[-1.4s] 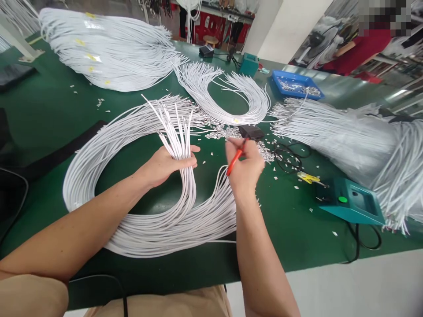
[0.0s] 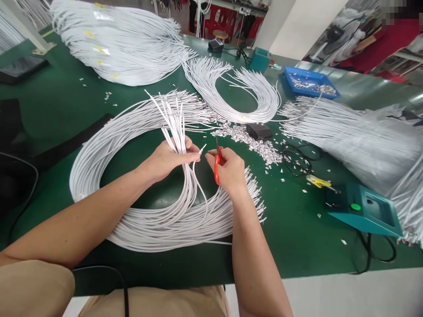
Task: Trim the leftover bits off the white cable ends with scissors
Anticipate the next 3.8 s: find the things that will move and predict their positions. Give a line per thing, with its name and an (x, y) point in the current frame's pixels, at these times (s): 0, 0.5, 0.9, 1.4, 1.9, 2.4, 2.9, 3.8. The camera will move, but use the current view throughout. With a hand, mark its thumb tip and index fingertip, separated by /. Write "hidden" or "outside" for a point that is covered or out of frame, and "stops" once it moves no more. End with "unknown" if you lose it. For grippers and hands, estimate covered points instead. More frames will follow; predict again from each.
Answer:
red-handled scissors: (217, 162) (211, 164) (211, 165) (218, 164) (223, 158) (223, 158) (221, 156) (225, 157)
single white cable: (199, 185) (197, 186) (191, 188) (180, 189) (187, 190) (188, 190) (177, 192) (164, 196)
left hand: (199, 157)/(188, 150) (200, 160)/(188, 151) (200, 155)/(189, 150) (199, 155)/(190, 149) (202, 160)/(191, 151) (202, 160)/(194, 151) (203, 160)/(197, 150) (202, 161)/(202, 151)
right hand: (207, 155)/(209, 158) (209, 164)/(213, 171) (208, 164)/(213, 171) (203, 157)/(205, 163) (204, 153)/(204, 153) (205, 150)/(204, 153) (202, 153)/(204, 155) (205, 155)/(203, 152)

